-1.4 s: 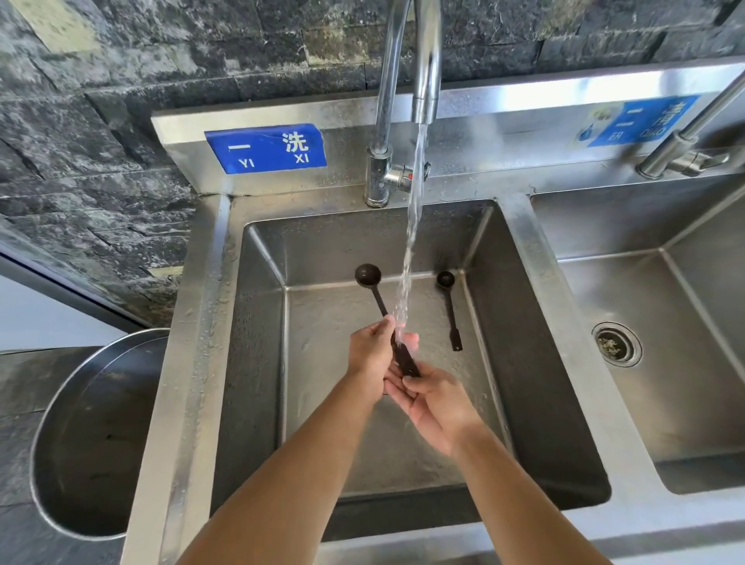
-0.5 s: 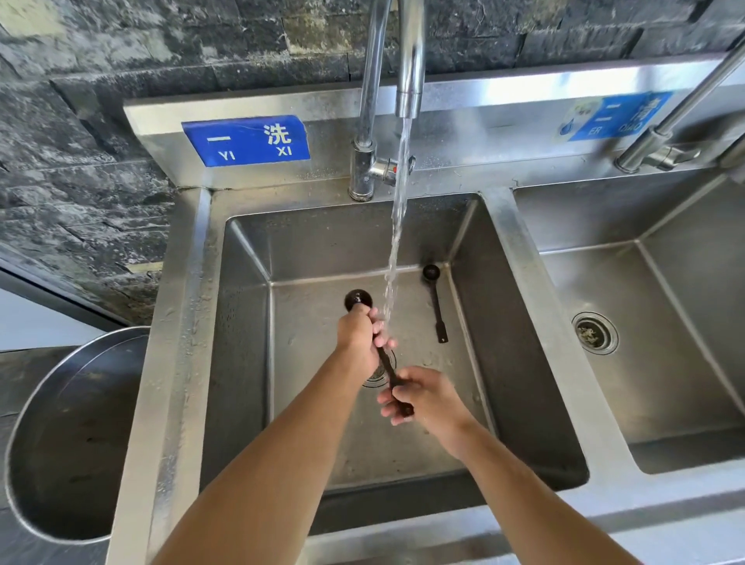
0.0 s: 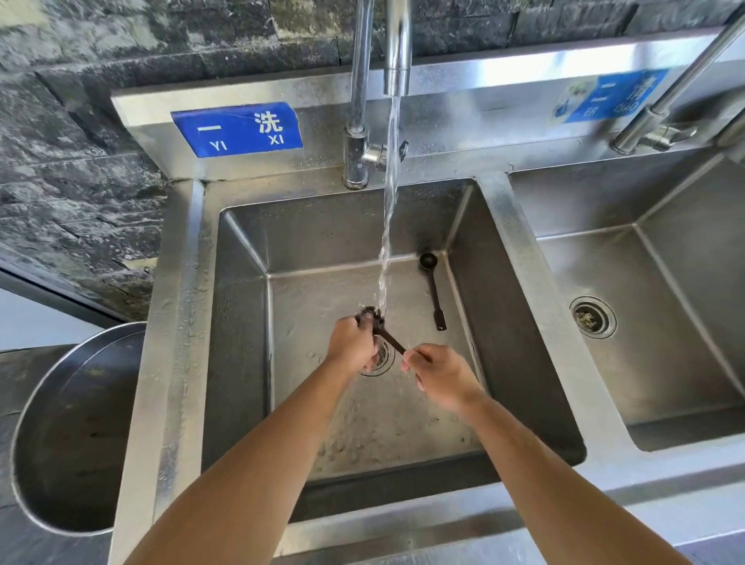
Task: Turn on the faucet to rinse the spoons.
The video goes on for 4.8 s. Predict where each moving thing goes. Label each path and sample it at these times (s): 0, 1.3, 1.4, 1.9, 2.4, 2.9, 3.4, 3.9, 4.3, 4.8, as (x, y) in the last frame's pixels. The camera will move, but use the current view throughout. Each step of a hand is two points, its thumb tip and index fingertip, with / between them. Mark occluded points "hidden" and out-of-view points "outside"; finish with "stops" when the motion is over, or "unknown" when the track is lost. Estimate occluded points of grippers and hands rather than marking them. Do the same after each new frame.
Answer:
larger black measuring spoon: (393, 343) (397, 353) (400, 353) (406, 353) (430, 331) (422, 313) (415, 303) (414, 299) stops
left hand: (366, 323)/(375, 335) (361, 308)/(384, 315) (367, 313)/(396, 319) (411, 356)/(417, 345) (437, 361)/(447, 360) (424, 341)/(429, 330) (422, 329)/(419, 321) (418, 322)/(415, 318) (410, 317)/(409, 327) (395, 358)/(393, 373)
right hand: (409, 350)/(402, 368) (421, 389)/(425, 405) (426, 384)/(426, 404) (435, 395)/(413, 400) (439, 367)/(439, 377) (435, 351)/(430, 346) (427, 341)/(424, 338) (425, 331)/(425, 334) (428, 328)/(427, 328) (414, 348)/(421, 331)

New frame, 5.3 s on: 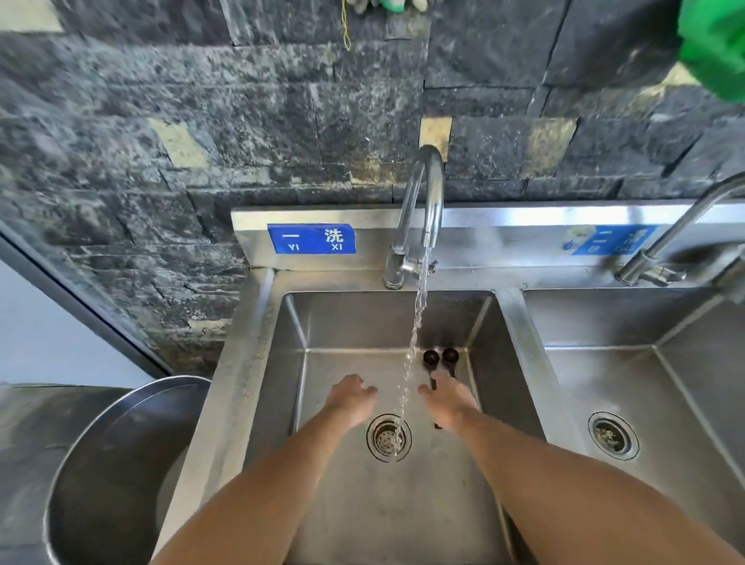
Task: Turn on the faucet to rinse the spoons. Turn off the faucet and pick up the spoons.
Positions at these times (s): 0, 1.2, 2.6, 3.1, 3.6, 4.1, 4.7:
left hand: (373, 388)/(362, 384) (370, 289)/(372, 284) (375, 293)/(375, 288) (392, 347)/(388, 339) (428, 379)/(424, 373) (440, 390)/(429, 398) (435, 395)/(433, 398)
right hand: (422, 384)/(432, 374) (423, 270)/(424, 261) (425, 286)/(436, 273) (452, 343)/(450, 340) (467, 385)/(467, 384) (462, 394)/(462, 395) (460, 399)/(458, 401)

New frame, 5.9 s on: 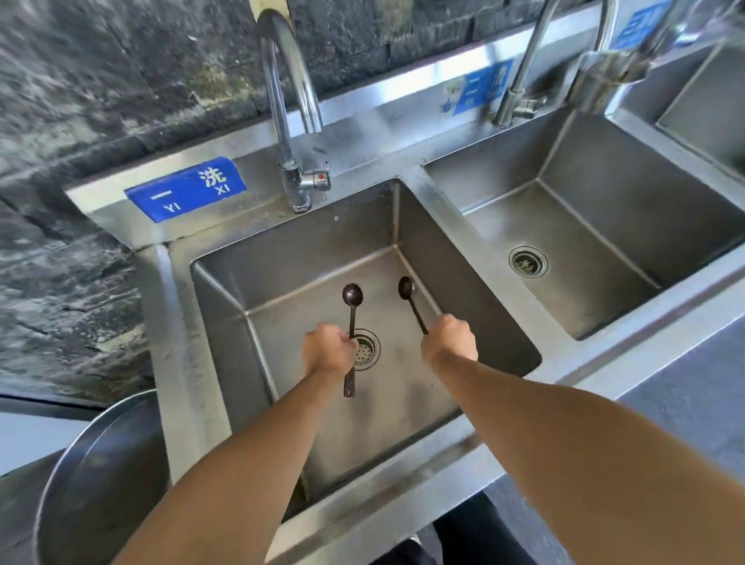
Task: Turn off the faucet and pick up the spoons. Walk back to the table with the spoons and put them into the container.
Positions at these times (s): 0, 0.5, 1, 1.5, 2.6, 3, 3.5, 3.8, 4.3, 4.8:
larger black measuring spoon: (352, 339) (484, 341) outside outside hidden hidden hidden hidden hidden hidden
smaller black measuring spoon: (421, 324) (533, 356) outside outside hidden hidden hidden hidden hidden hidden
left hand: (353, 342)/(353, 347) (488, 349)/(483, 350) outside outside unknown
right hand: (435, 343)/(436, 339) (534, 375)/(524, 381) outside outside unknown

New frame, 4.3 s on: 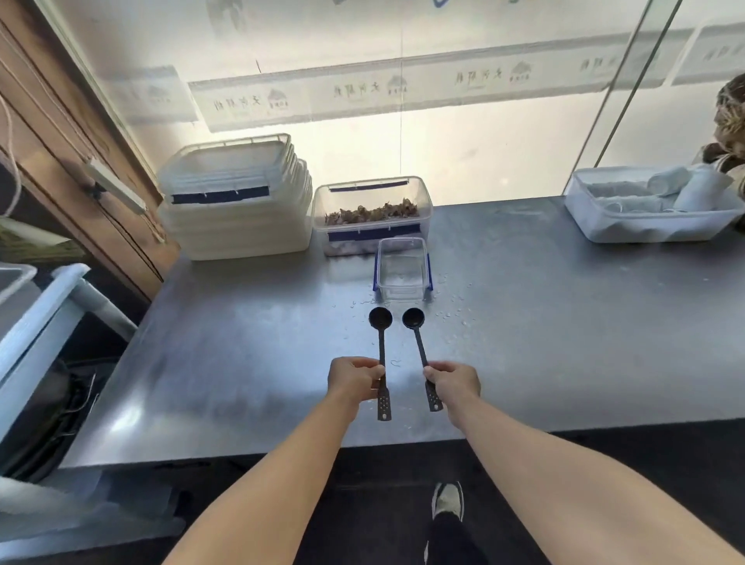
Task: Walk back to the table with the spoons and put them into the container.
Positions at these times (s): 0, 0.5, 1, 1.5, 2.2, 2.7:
larger black measuring spoon: (382, 363) (383, 287) (393, 264) stops
smaller black measuring spoon: (424, 359) (422, 280) (413, 267) stops
left hand: (381, 375)/(377, 370) (384, 292)/(381, 290) (391, 270)/(389, 268) (382, 267)/(386, 267) (382, 267)/(388, 263) (387, 262)/(387, 262)
right hand: (424, 372)/(425, 366) (422, 288)/(424, 285) (415, 271)/(416, 271) (415, 269)/(414, 269) stops

